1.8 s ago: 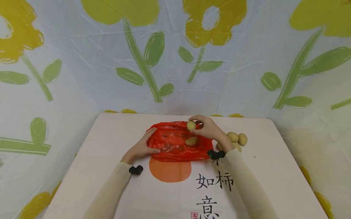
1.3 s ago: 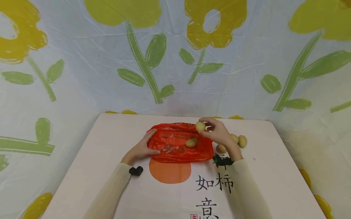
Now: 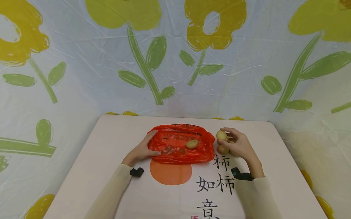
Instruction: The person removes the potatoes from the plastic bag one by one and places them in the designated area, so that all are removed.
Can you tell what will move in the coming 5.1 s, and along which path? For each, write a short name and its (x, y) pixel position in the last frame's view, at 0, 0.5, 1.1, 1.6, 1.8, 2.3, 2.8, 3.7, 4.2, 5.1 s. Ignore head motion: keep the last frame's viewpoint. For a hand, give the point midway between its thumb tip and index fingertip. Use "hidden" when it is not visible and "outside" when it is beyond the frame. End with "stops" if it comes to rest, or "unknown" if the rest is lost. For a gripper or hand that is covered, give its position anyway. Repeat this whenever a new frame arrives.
small round potato: (222, 136) (229, 141) (241, 148) (246, 152) stops
right hand: (221, 136) (229, 141) (241, 147) (247, 152) (248, 154) (248, 155) (247, 154) (247, 151) (249, 142) (231, 135)

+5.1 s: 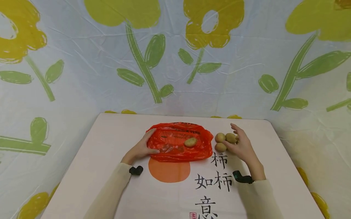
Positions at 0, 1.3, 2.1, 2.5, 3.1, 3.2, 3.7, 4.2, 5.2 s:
small oval potato: (190, 142) (190, 142) (190, 142) (190, 142) (188, 142) (187, 141) (181, 138) stops
right hand: (229, 133) (192, 126) (183, 126) (186, 135) (186, 143) (186, 142) (180, 138) stops

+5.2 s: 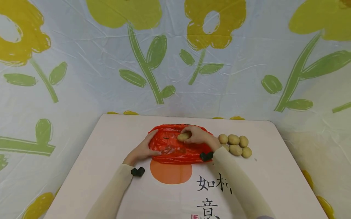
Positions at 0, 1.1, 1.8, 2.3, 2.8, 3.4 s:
small oval potato: (183, 137) (202, 132) (221, 143) (225, 154) (225, 158) (224, 157)
right hand: (183, 139) (203, 134) (221, 145) (225, 157) stops

